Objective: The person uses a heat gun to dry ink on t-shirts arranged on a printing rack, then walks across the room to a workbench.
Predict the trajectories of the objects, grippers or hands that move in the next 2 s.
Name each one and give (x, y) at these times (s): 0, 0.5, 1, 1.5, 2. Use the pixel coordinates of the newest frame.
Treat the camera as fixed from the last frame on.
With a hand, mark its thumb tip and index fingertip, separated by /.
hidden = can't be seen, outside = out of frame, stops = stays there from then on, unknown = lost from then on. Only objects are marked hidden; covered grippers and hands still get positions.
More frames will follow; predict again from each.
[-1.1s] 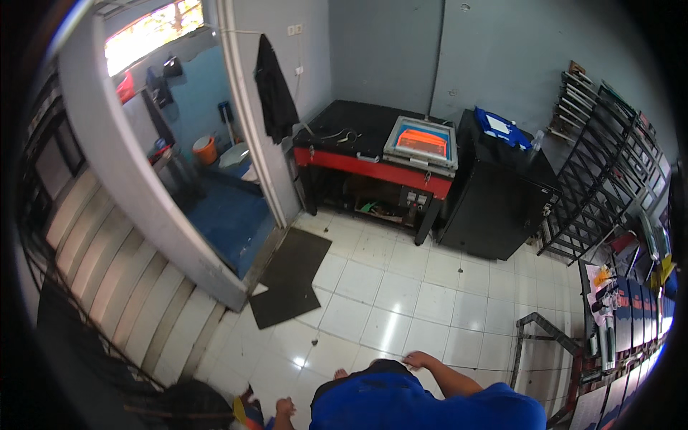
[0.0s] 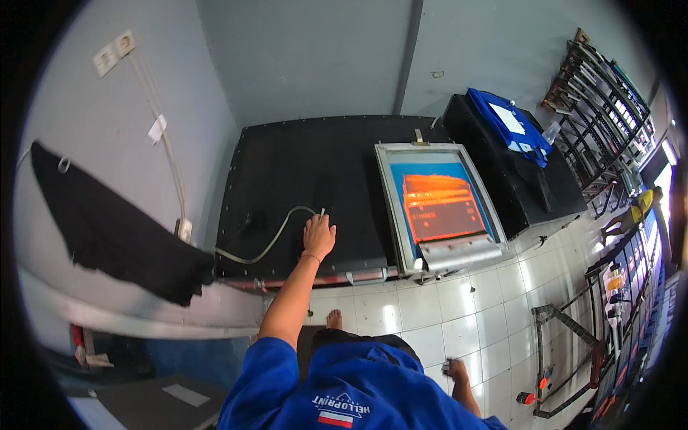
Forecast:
left hand: (332, 229)/(325, 218) (322, 216)/(317, 203) (312, 200)/(308, 198) (323, 206)/(311, 197) (333, 203)/(315, 197)
right hand: (444, 357)/(442, 358) (416, 355)/(415, 356) (425, 350)/(423, 353) (422, 363)/(420, 367) (410, 344)/(415, 345)

